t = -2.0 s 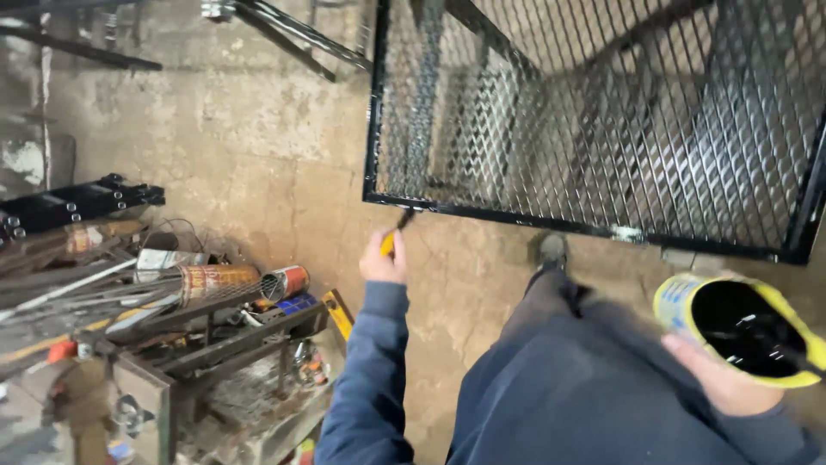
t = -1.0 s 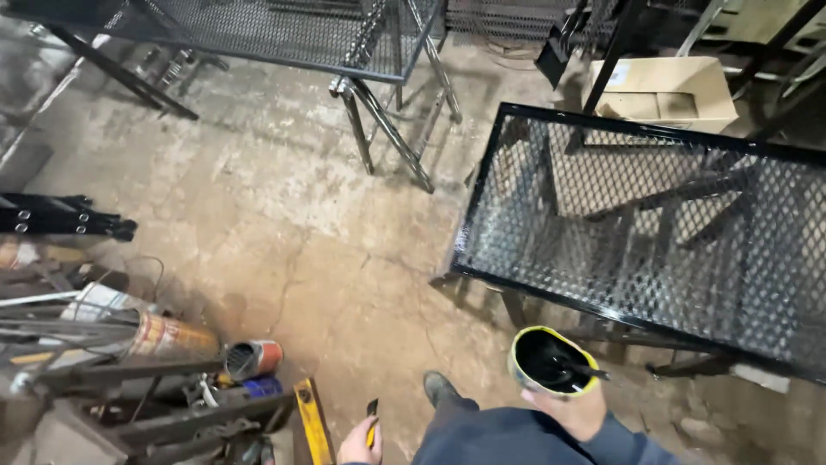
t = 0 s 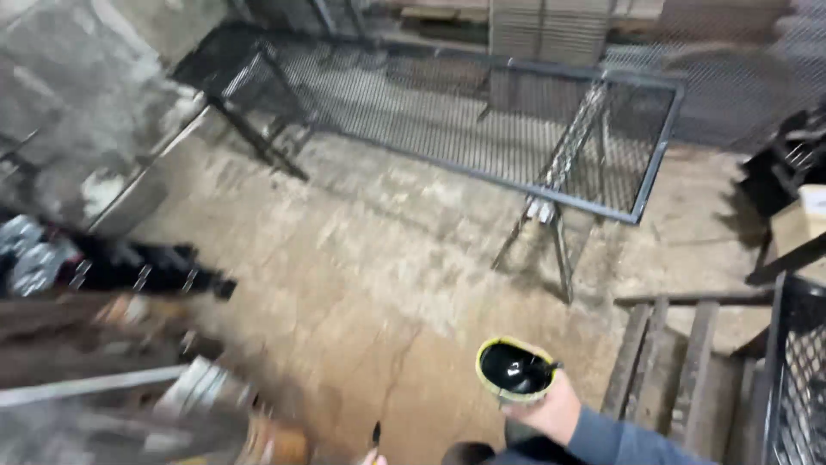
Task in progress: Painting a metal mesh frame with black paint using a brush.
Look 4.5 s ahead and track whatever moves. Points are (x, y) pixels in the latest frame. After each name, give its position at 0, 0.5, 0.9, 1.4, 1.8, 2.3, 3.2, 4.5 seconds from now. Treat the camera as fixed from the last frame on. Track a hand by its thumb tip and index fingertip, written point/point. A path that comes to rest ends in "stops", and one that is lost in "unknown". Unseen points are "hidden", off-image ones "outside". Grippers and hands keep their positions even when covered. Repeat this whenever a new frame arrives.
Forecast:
yellow-handled paintbrush: (433, 445) (409, 327) (390, 233) (399, 184) (413, 156) (452, 177) (458, 184) (495, 171)
yellow can of black paint with stir stick: (515, 372) (483, 319) (491, 293) (484, 273) (483, 259) (478, 253) (472, 249) (520, 283)
right hand: (505, 412)/(506, 366) (460, 342)/(492, 303) (462, 308)/(500, 280) (457, 285)/(497, 260) (455, 269)/(497, 247) (451, 262)/(496, 238) (447, 255)/(495, 238) (490, 279)/(541, 266)

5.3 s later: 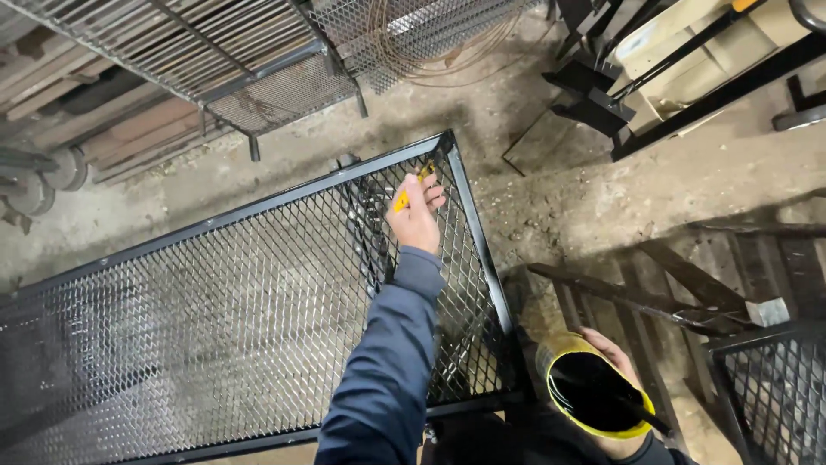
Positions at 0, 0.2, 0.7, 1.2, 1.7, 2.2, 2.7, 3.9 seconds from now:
yellow-handled paintbrush: (418, 182) (419, 182) (440, 177) (445, 195) (435, 173) (452, 193) (452, 272) outside
yellow can of black paint with stir stick: (594, 387) (594, 375) (599, 362) (602, 360) (604, 358) (609, 360) (588, 390) (535, 444)
left hand: (409, 179)/(421, 173) (415, 182)/(423, 173) (446, 186)/(441, 174) (450, 188)/(448, 186) (440, 170)/(439, 164) (463, 190)/(458, 182) (449, 274)/(452, 260) outside
right hand: (554, 402)/(589, 336) (552, 393)/(585, 327) (561, 386)/(592, 318) (561, 384)/(591, 315) (562, 380)/(590, 316) (569, 383)/(597, 314) (546, 406)/(585, 340) (502, 462)/(546, 401)

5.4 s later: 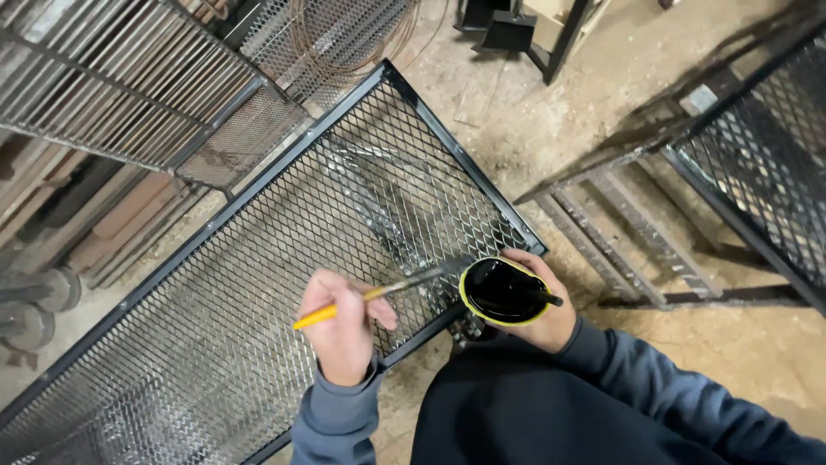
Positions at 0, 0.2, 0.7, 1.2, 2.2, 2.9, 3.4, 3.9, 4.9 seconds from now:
yellow-handled paintbrush: (382, 292) (357, 241) (379, 158) (366, 140) (412, 178) (344, 127) (412, 198) (339, 109) (424, 180)
yellow can of black paint with stir stick: (505, 292) (510, 285) (527, 269) (524, 256) (533, 252) (550, 256) (541, 252) (548, 252) (547, 244)
left hand: (361, 289)/(361, 290) (334, 250)/(347, 245) (387, 162)/(377, 151) (376, 133)/(377, 156) (418, 182)/(407, 171) (350, 123)/(353, 126) (414, 192)/(416, 192) (343, 107)/(339, 107) (428, 179)/(420, 167)
right hand: (487, 322)/(503, 253) (493, 315)/(506, 249) (503, 300)/(518, 237) (501, 287)/(512, 229) (512, 285)/(517, 225) (526, 291)/(525, 259) (519, 287)/(520, 240) (522, 286)/(523, 247) (522, 280)/(521, 252)

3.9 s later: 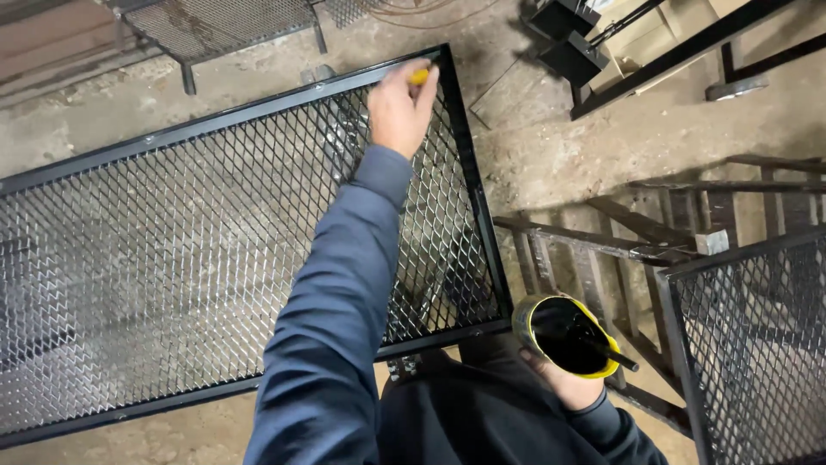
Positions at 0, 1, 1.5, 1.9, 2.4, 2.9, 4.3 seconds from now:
yellow-handled paintbrush: (427, 71) (481, 202) (442, 288) outside outside outside (428, 260)
yellow can of black paint with stir stick: (568, 336) (572, 329) (555, 346) (540, 362) (539, 384) (537, 389) (548, 364)
left hand: (434, 73)/(428, 67) (487, 204)/(484, 184) (439, 298)/(441, 279) outside outside outside (384, 252)/(412, 251)
right hand: (526, 354)/(544, 315) (529, 350)/(541, 322) (514, 366)/(555, 315) (505, 385)/(559, 325) (508, 410)/(559, 342) (505, 414)/(558, 346) (513, 386)/(566, 327)

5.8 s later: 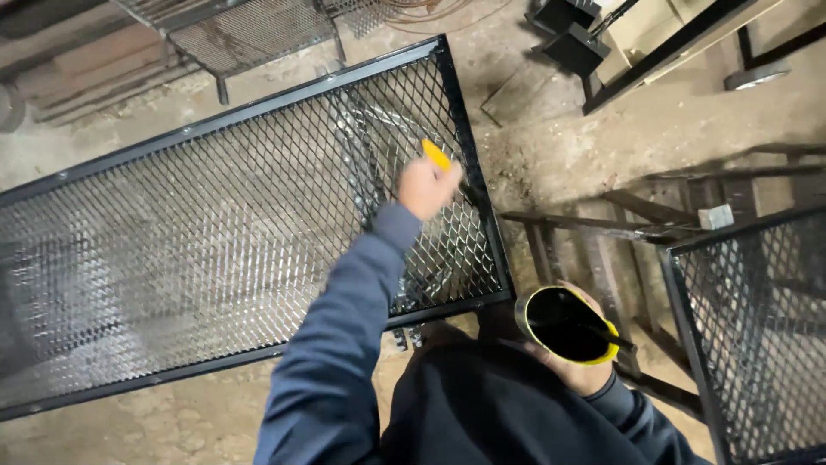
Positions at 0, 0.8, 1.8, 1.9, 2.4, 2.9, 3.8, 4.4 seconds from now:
yellow-handled paintbrush: (449, 171) (478, 235) (471, 229) (473, 203) (447, 131) (491, 186) (422, 336) (532, 457)
yellow can of black paint with stir stick: (568, 324) (580, 316) (585, 314) (587, 316) (590, 319) (584, 330) (528, 340) (518, 351)
left hand: (458, 167)/(452, 186) (479, 237)/(474, 221) (476, 226)/(473, 224) (475, 201)/(468, 208) (451, 129)/(446, 113) (495, 187)/(482, 198) (419, 343)/(420, 322) (529, 463)/(552, 452)
right hand: (532, 349)/(563, 289) (539, 343)/(555, 300) (544, 340)/(553, 313) (544, 341)/(554, 312) (546, 343)/(556, 314) (540, 352)/(561, 314) (497, 363)/(544, 305) (494, 380)/(538, 315)

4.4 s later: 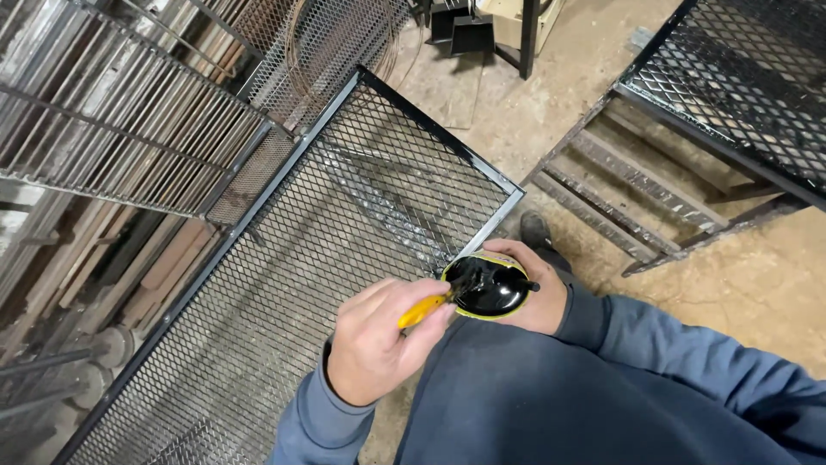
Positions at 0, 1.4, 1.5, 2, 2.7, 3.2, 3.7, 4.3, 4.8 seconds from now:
yellow-handled paintbrush: (441, 300) (448, 289) (447, 290) (377, 289) (431, 229) (421, 214) (363, 163) (462, 230) (446, 213)
yellow can of black paint with stir stick: (485, 285) (488, 291) (489, 291) (495, 286) (557, 265) (556, 249) (564, 237) (569, 233) (577, 234)
left hand: (452, 311)/(443, 284) (456, 300)/(449, 276) (456, 300)/(449, 276) (362, 284)/(366, 280) (422, 223)/(430, 226) (413, 201)/(423, 217) (365, 159)/(364, 163) (464, 226)/(463, 228) (447, 206)/(450, 222)
right hand: (481, 318)/(483, 250) (481, 326)/(485, 256) (482, 326)/(485, 256) (481, 318)/(489, 250) (530, 295)/(543, 238) (530, 281)/(538, 222) (538, 272)/(542, 221) (545, 270)/(545, 232) (553, 272)/(552, 243)

